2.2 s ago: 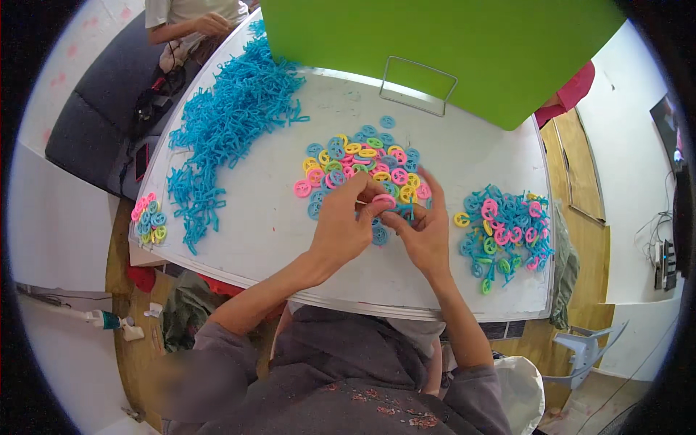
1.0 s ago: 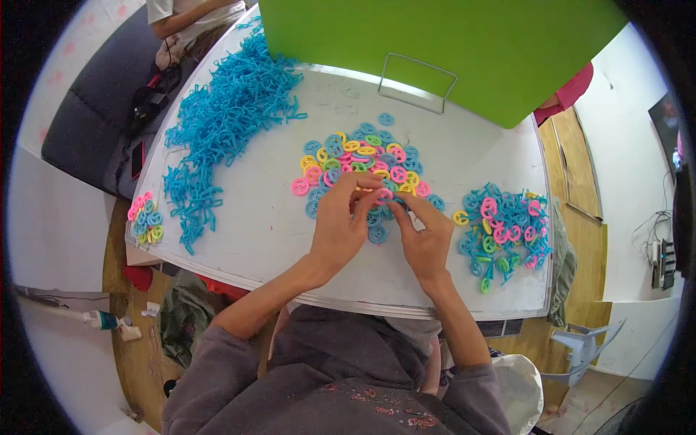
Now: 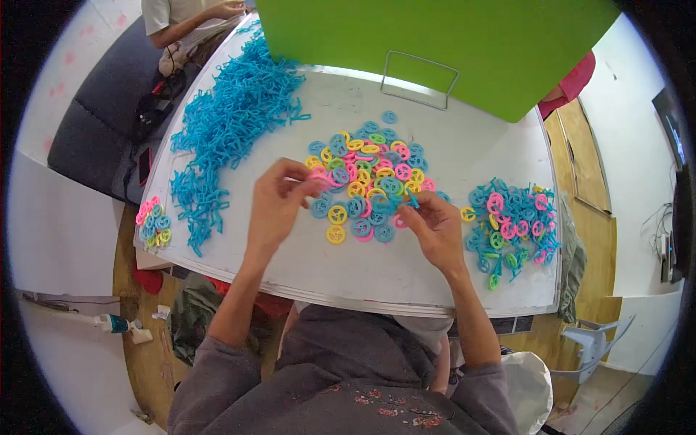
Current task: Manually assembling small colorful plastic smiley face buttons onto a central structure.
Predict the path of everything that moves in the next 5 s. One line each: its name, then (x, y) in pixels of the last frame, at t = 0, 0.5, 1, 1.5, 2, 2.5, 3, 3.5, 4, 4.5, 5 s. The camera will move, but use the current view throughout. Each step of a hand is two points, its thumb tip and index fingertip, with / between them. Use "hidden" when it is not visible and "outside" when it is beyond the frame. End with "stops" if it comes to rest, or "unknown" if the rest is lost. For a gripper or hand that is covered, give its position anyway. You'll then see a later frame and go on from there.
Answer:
blue plastic toy frame: (407, 201) (404, 207) (404, 205) (402, 201) (409, 202) (529, 200) (545, 210) hidden hidden hidden hidden
pink plastic smiley wheel: (319, 182) (376, 199) (380, 202) (389, 201) (384, 205) hidden hidden hidden hidden hidden hidden
blue plastic toy frame: hidden hidden hidden hidden hidden hidden (278, 123) (404, 205) (398, 192) (411, 199) (399, 213)
pink plastic smiley wheel: (318, 175) (318, 175) (318, 175) (318, 175) (318, 175) (318, 175) (318, 175) (318, 175) (318, 175) (318, 176) (366, 203)
left hand: (319, 183)/(315, 177) (374, 196)/(376, 189) (376, 201)/(378, 198) (377, 203)/(385, 194) (383, 209)/(388, 197) (285, 140)/(287, 121) (285, 108)/(280, 107) (384, 180)/(388, 184) (368, 195)/(372, 185) (319, 174)/(315, 162) (366, 199)/(364, 197)
right hand: (399, 214)/(400, 199) (399, 215)/(405, 200) (397, 213)/(399, 201) (404, 205)/(399, 203) (406, 207)/(410, 201) (523, 206)/(527, 203) (532, 197)/(545, 182) (401, 215)/(405, 188) (408, 199)/(403, 178) (399, 203)/(396, 194) (394, 216)/(392, 203)

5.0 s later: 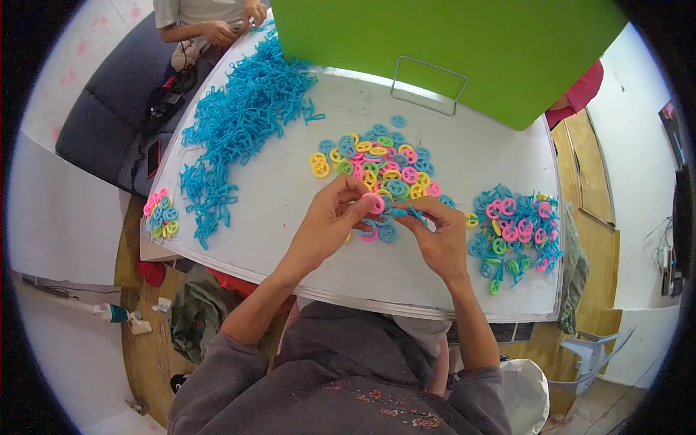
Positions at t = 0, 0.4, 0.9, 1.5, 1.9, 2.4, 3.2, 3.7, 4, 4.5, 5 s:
blue plastic toy frame: (405, 214) (404, 223) (409, 214) (407, 212) (413, 220) (414, 223) (432, 215) (422, 223) (416, 224) (416, 217) (409, 220)
pink plastic smiley wheel: (373, 203) (377, 209) (385, 209) (384, 206) (387, 211) (389, 232) (420, 237) (415, 241) (412, 243) (408, 247) (405, 241)
pink plastic smiley wheel: hidden hidden hidden hidden hidden hidden (355, 166) (394, 218) (390, 217) stops
left hand: (373, 200)/(371, 198) (378, 204)/(375, 203) (377, 206)/(383, 205) (372, 206)/(376, 206) (379, 211)/(386, 201) (382, 232)/(388, 222) (360, 172)/(362, 160) (393, 211)/(390, 210) (392, 211)/(387, 211) (394, 209)/(388, 209) (386, 212)/(393, 201)
right hand: (400, 218)/(398, 204) (401, 228)/(397, 213) (399, 217)/(394, 209) (400, 212)/(394, 207) (409, 222)/(409, 207) (410, 231)/(411, 209) (424, 215)/(422, 205) (407, 227)/(412, 215) (404, 229)/(407, 220) (401, 225)/(406, 210) (406, 224)/(409, 216)

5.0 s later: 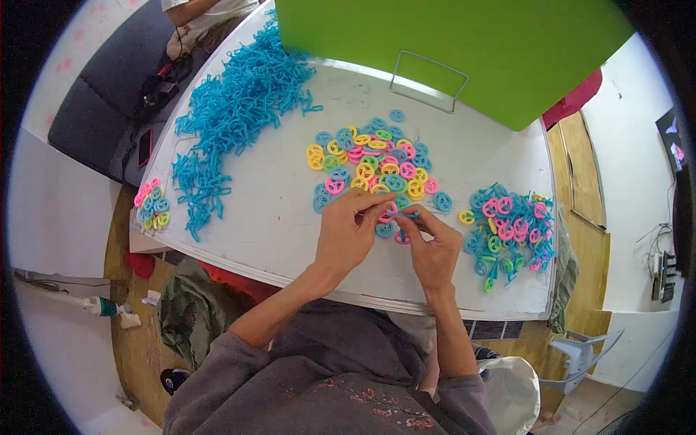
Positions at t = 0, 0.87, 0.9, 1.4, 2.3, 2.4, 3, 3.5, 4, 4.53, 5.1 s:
blue plastic toy frame: (406, 215) (405, 208) (405, 208) (400, 214) (398, 208) (400, 209) (417, 223) (470, 218) hidden hidden hidden
pink plastic smiley wheel: (386, 212) (388, 211) (387, 209) (381, 211) (385, 206) (386, 206) (395, 219) (450, 213) hidden hidden hidden
blue plastic toy frame: hidden hidden hidden hidden hidden hidden hidden hidden (309, 106) (404, 189) (454, 192)
left hand: (384, 206)/(391, 196) (383, 204)/(388, 194) (383, 203)/(388, 192) (375, 202)/(383, 200) (376, 198)/(387, 193) (377, 199)/(389, 191) (391, 221)/(398, 197) (353, 189)/(355, 166) (295, 124)/(305, 113) (395, 179)/(402, 173) (413, 166)/(412, 154)
right hand: (403, 220)/(406, 212) (407, 215)/(405, 206) (407, 214)/(405, 205) (401, 218)/(402, 208) (399, 215)/(403, 204) (402, 215)/(403, 207) (420, 229)/(414, 234) (473, 226)/(479, 203) (531, 219)/(532, 201) (398, 215)/(412, 173) (449, 191)/(449, 176)

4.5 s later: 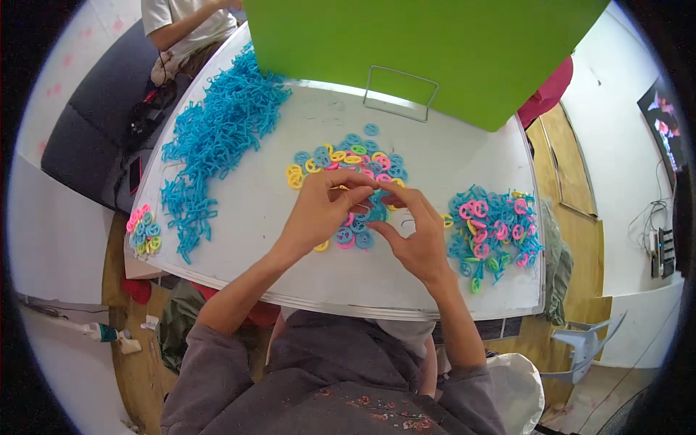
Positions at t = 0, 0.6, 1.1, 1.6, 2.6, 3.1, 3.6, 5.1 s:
blue plastic toy frame: (378, 199) (430, 197) (437, 204) (412, 201) (399, 219) (393, 207) (388, 210) (382, 218)
pink plastic smiley wheel: hidden (383, 166) (389, 186) (387, 198) (381, 203) (374, 205) (372, 210) (367, 217)
left hand: (369, 190)/(375, 184) (388, 176)/(386, 165) (389, 186)/(381, 174) (389, 195)/(385, 192) (382, 201)/(376, 194) (370, 199)/(376, 192) (370, 204)/(373, 199) (362, 207)/(365, 205)
right hand: (375, 224)/(384, 183) (425, 197)/(424, 182) (425, 198)/(416, 195) (407, 203)/(405, 196) (393, 208)/(396, 193) (388, 214)/(388, 205) (386, 214)/(388, 205) (381, 220)/(384, 215)

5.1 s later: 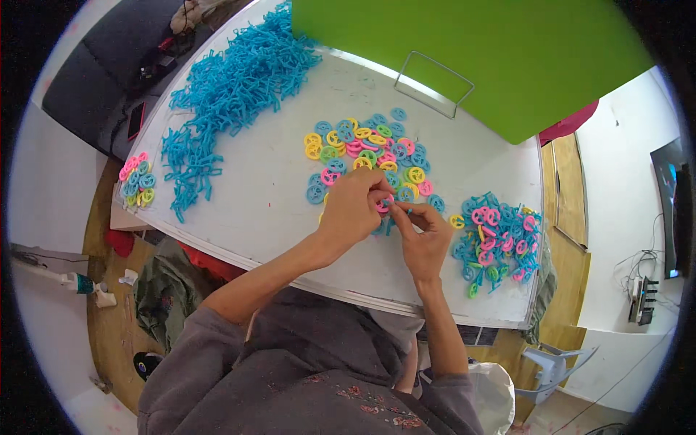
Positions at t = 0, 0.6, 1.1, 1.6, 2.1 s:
blue plastic toy frame: (397, 207) (406, 210) (407, 230) (410, 220) (398, 226)
pink plastic smiley wheel: (383, 203) (392, 200) (400, 237) (405, 233) hidden
pink plastic smiley wheel: hidden hidden hidden (364, 195) (372, 216)
left hand: (379, 192)/(383, 190) (389, 189)/(399, 186) (380, 198)/(387, 187) (338, 224)/(356, 210) (369, 209)/(371, 202)
right hand: (395, 209)/(399, 204) (408, 218)/(409, 204) (402, 239)/(406, 216) (406, 226)/(410, 215) (396, 233)/(398, 221)

